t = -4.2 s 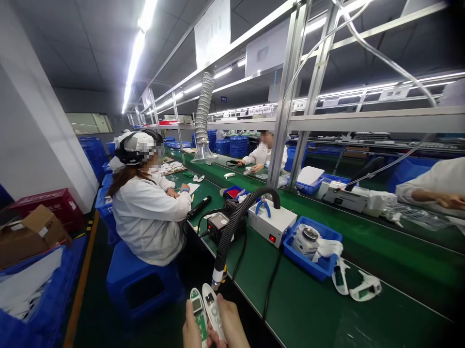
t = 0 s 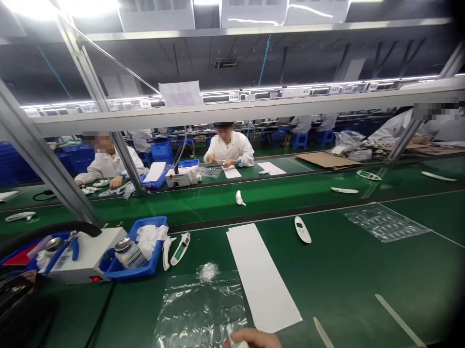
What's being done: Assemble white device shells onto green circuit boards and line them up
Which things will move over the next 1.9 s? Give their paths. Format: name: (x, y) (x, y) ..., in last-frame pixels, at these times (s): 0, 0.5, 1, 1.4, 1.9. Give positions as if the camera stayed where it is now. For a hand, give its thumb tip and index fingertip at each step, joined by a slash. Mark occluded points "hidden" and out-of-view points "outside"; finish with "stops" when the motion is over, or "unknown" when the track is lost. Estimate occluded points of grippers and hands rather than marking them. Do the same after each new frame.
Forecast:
white thermometer body with green circuit board: hidden (247, 272) (247, 272) (240, 282) (221, 306)
white front shell with buttons: hidden (249, 270) (248, 270) (242, 284) (222, 308)

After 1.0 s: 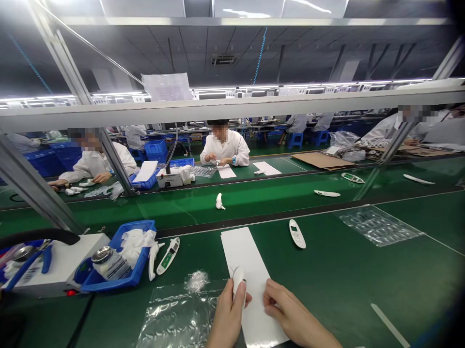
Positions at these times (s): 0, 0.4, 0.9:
white thermometer body with green circuit board: (238, 284) (230, 299) (207, 329)
white front shell with buttons: (240, 282) (231, 301) (208, 333)
left hand: (244, 281)/(248, 291) (223, 276)/(243, 296) (195, 302)/(219, 331)
right hand: (271, 307)/(271, 312) (254, 296)/(261, 311) (211, 301)/(213, 316)

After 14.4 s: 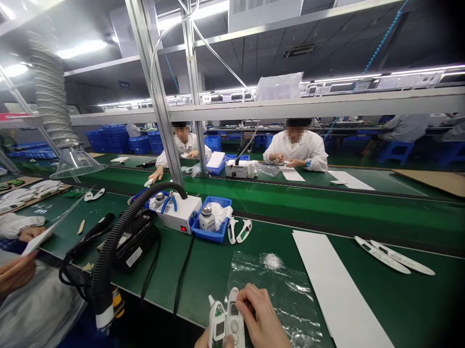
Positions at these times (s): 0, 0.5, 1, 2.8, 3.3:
white front shell with buttons: (235, 319) (240, 321) (221, 341) hidden hidden
long white film sheet: (49, 230) (49, 230) (49, 230) (347, 286) (344, 290)
right hand: (238, 298)/(240, 311) (238, 310)/(248, 317) (215, 304)/(216, 262) (351, 264)/(348, 260) unknown

